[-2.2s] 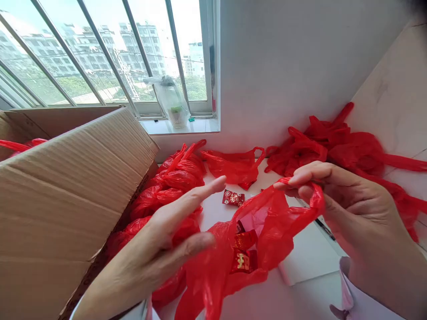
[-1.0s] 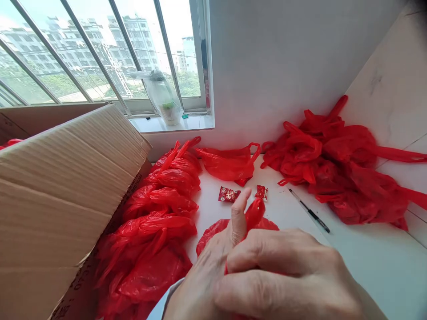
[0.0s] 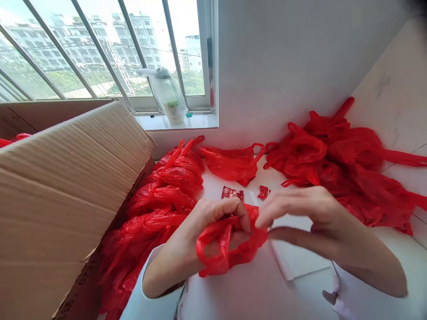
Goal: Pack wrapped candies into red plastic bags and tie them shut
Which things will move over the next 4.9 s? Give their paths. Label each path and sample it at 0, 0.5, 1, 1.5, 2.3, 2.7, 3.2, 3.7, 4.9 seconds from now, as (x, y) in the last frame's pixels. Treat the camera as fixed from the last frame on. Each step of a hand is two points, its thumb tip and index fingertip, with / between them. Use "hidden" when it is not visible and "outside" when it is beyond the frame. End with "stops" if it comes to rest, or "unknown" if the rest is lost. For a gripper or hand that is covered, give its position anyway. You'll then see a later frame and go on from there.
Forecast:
red plastic bag of candies: (234, 240) (245, 247) (240, 249) (236, 245) (230, 246) (218, 202) (214, 147) (210, 151) (208, 154)
loose red plastic bag: (232, 164) (232, 164) (232, 164) (232, 164) (231, 161) (272, 160) (325, 141) (318, 152) (361, 134)
large red flower-print candy packet: (232, 194) (232, 194) (232, 194) (232, 194) (232, 194) (232, 194) (232, 194) (232, 194) (238, 206)
red and gold candy packet: hidden hidden hidden hidden (243, 179) (243, 179) (243, 179) (243, 179) (238, 191)
red candy packet with white edge: (264, 193) (264, 193) (264, 193) (264, 193) (264, 193) (264, 193) (264, 193) (264, 193) (245, 202)
left hand: (245, 242)/(249, 241) (236, 201)/(240, 219) (206, 256)/(201, 271) (184, 265)/(184, 270) (208, 236)/(216, 225) (205, 187)/(204, 182) (217, 133)/(212, 127) (229, 163)/(228, 156) (242, 205)/(241, 194)
right hand: (268, 234)/(258, 233) (240, 210)/(227, 208) (259, 218)/(253, 225) (263, 203)/(265, 210) (257, 162)/(257, 161) (301, 165)/(298, 164) (363, 149)/(358, 148) (355, 149)/(350, 148) (393, 152)/(394, 140)

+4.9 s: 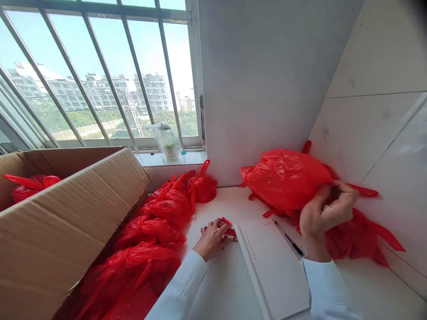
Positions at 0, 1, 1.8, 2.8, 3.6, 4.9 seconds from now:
loose red plastic bag: (287, 180) (227, 188) (233, 189) stops
red plastic bag of candies: hidden hidden (310, 218) hidden (212, 265) (208, 265)
large red flower-print candy packet: (215, 236) (210, 241) (212, 239) outside outside outside
red and gold candy packet: (225, 223) (227, 231) (227, 228) (236, 295) (236, 301) (236, 301)
red candy packet with white edge: (231, 235) (231, 244) (230, 238) outside stops
left hand: (229, 238)/(228, 227) (233, 250)/(233, 238) (229, 240)/(230, 232) (240, 315)/(237, 283) (203, 254)/(209, 237) (201, 253)/(200, 257)
right hand: (323, 189)/(323, 181) (228, 206)/(229, 199) (284, 207)/(281, 205) unknown

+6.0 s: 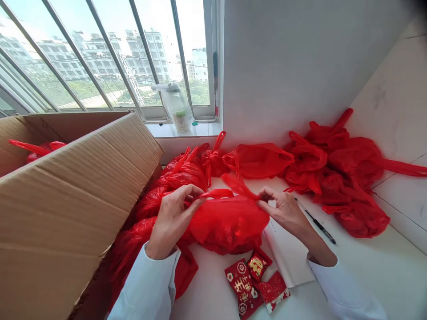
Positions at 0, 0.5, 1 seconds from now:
red plastic bag of candies: (229, 224) (231, 225) (239, 220)
left hand: (205, 197)/(205, 202) (205, 209)/(214, 198) (198, 189)/(199, 189)
right hand: (258, 202)/(257, 205) (260, 209)/(254, 210) (290, 189)/(291, 181)

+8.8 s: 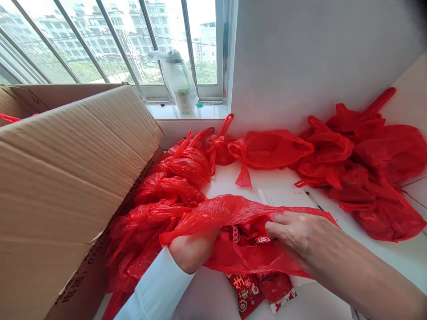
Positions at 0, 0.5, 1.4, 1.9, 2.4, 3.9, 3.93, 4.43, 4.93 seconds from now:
red plastic bag of candies: (246, 236) (243, 228) (243, 224) (239, 226) (239, 214) (245, 223) (245, 223) (229, 229) (236, 239)
right hand: (288, 234)/(285, 249) (270, 208)/(264, 222) (245, 222)/(242, 239) (295, 216)/(279, 200) (334, 173)/(336, 146) (339, 176)/(323, 161) (337, 176)/(322, 162) unknown

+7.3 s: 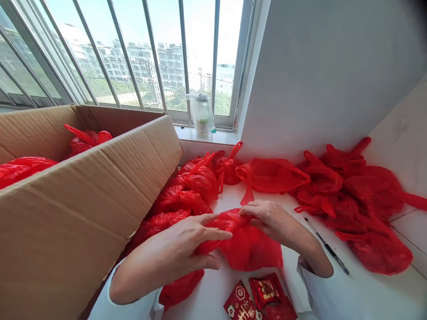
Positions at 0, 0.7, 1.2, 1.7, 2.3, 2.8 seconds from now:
red plastic bag of candies: (248, 240) (233, 190) (231, 182) (237, 186) stops
crumpled red plastic bag: (380, 248) (380, 248) (380, 248) (375, 238) (398, 270) hidden
left hand: (218, 267)/(233, 240) (218, 256)/(228, 227) stops
right hand: (252, 219)/(243, 224) (242, 186)/(228, 174) (229, 180)/(228, 170) (356, 208)/(357, 205) (414, 275)/(413, 276) unknown

